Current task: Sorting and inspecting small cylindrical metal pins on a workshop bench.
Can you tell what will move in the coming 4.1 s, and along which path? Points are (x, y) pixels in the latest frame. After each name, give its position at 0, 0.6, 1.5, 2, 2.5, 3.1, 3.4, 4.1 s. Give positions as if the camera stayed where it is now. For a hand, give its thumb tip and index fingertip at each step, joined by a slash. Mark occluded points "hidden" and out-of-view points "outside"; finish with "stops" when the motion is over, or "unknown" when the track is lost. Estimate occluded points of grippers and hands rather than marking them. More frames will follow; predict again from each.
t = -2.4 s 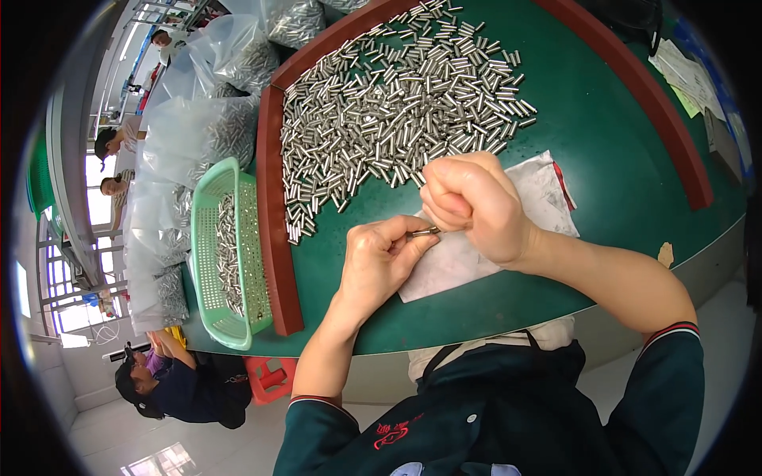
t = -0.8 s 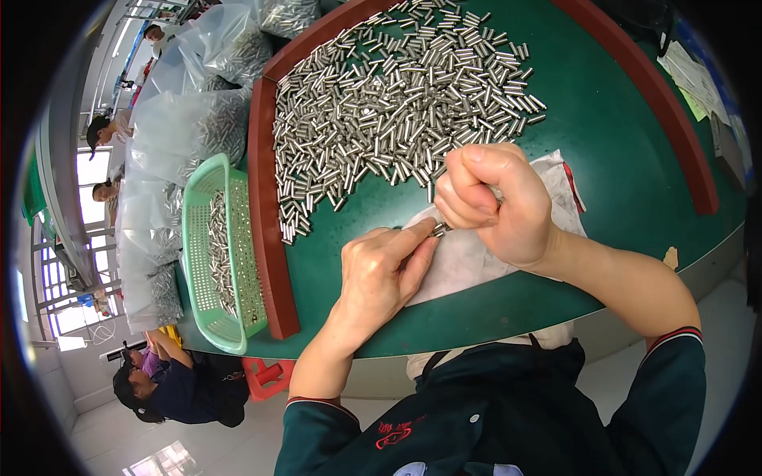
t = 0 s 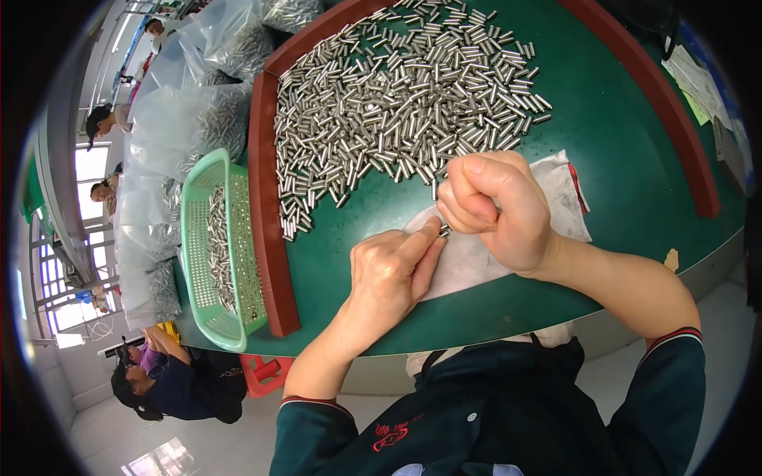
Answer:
left hand: (434, 244)/(432, 228) (434, 243)/(433, 227) (428, 235)/(427, 221) (421, 235)/(420, 224) (425, 236)/(424, 226) (425, 236)/(424, 227) (425, 236)/(424, 226) (434, 246)/(430, 226)

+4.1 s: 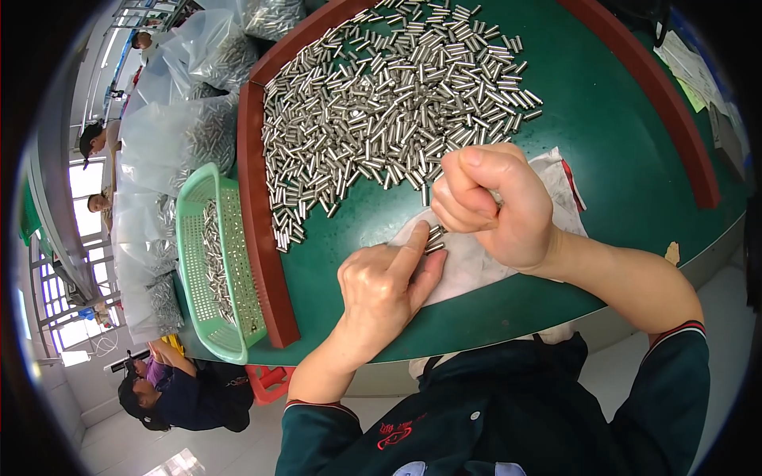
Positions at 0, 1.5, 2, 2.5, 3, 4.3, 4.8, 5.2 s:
small bunch of metal pins: (435, 238) (431, 238) (436, 230) (430, 225) (369, 225) (371, 229) (345, 233) hidden
left hand: (428, 252)/(422, 232) (432, 257)/(419, 230) (418, 248)/(422, 230) (421, 232)/(419, 221) (358, 203)/(379, 207) (359, 201)/(394, 189) (312, 190)/(351, 219) (336, 179)/(362, 208)
right hand: (461, 166)/(495, 206) (456, 180)/(483, 219) (455, 155)/(487, 208) (464, 135)/(493, 192) (476, 133)/(502, 187) (475, 119)/(505, 177) (475, 122)/(504, 180) (474, 126)/(503, 179)

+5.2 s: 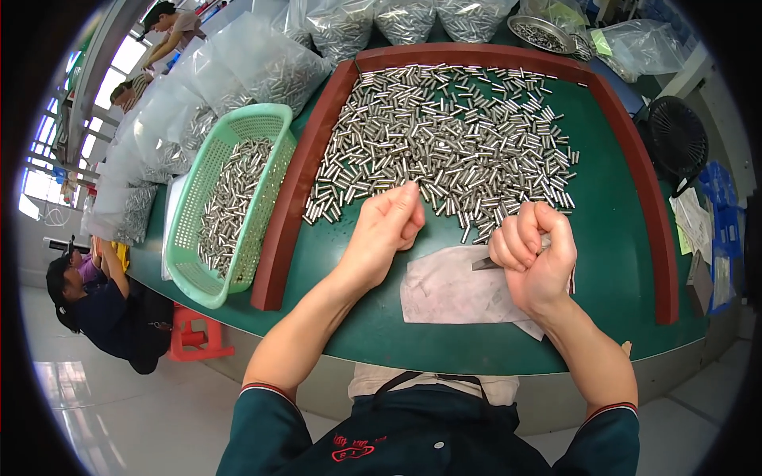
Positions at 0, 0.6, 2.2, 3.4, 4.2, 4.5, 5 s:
left hand: (409, 188)/(415, 221) (426, 226)/(435, 213) (401, 268)/(417, 255) (404, 202)/(382, 203) (426, 218)/(427, 216) (440, 217)/(440, 208) (438, 210)/(443, 203)

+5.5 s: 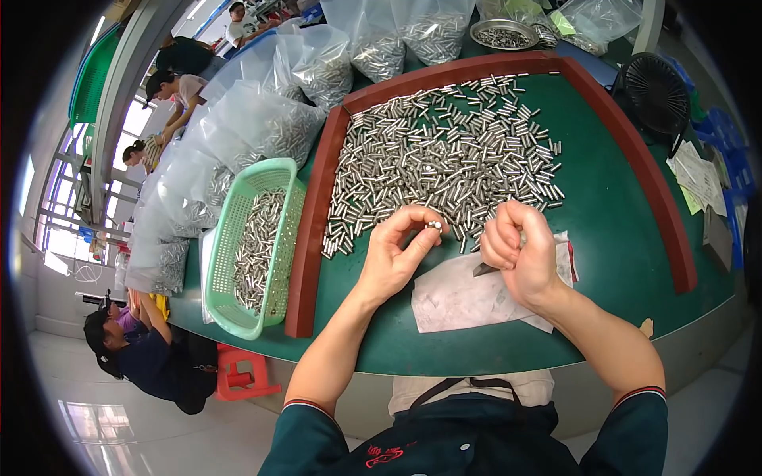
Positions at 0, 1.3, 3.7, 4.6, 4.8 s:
cylindrical metal pin: (435, 225) (452, 272) (460, 277) (448, 258) (443, 252)
left hand: (435, 232)/(437, 229) (449, 278)/(445, 273) (453, 283)/(445, 277) (447, 283)/(448, 279) (439, 259)/(441, 258)
right hand: (504, 210)/(516, 243) (500, 220)/(511, 262) (497, 227)/(507, 272) (499, 227)/(512, 267) (506, 218)/(515, 262)

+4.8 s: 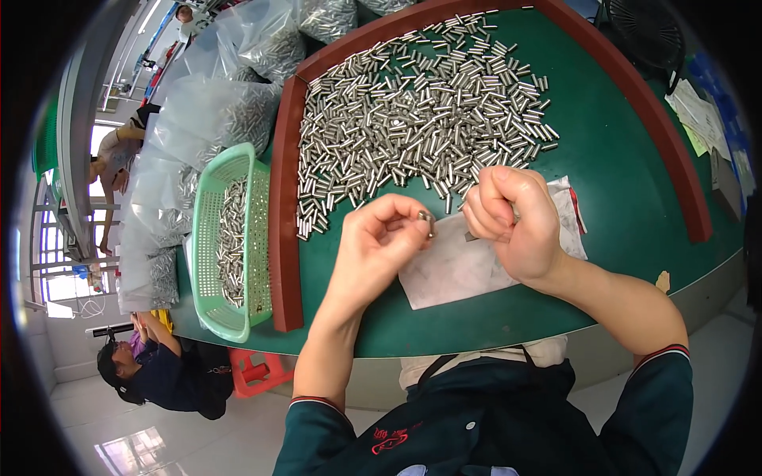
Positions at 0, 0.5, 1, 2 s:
cylindrical metal pin: (425, 218) (391, 215) hidden hidden
cylindrical metal pin: (448, 205) (448, 205) (441, 207) (405, 193)
left hand: (422, 227)/(423, 225) (388, 185)/(406, 205) (428, 210)/(433, 203) (398, 189)/(418, 181)

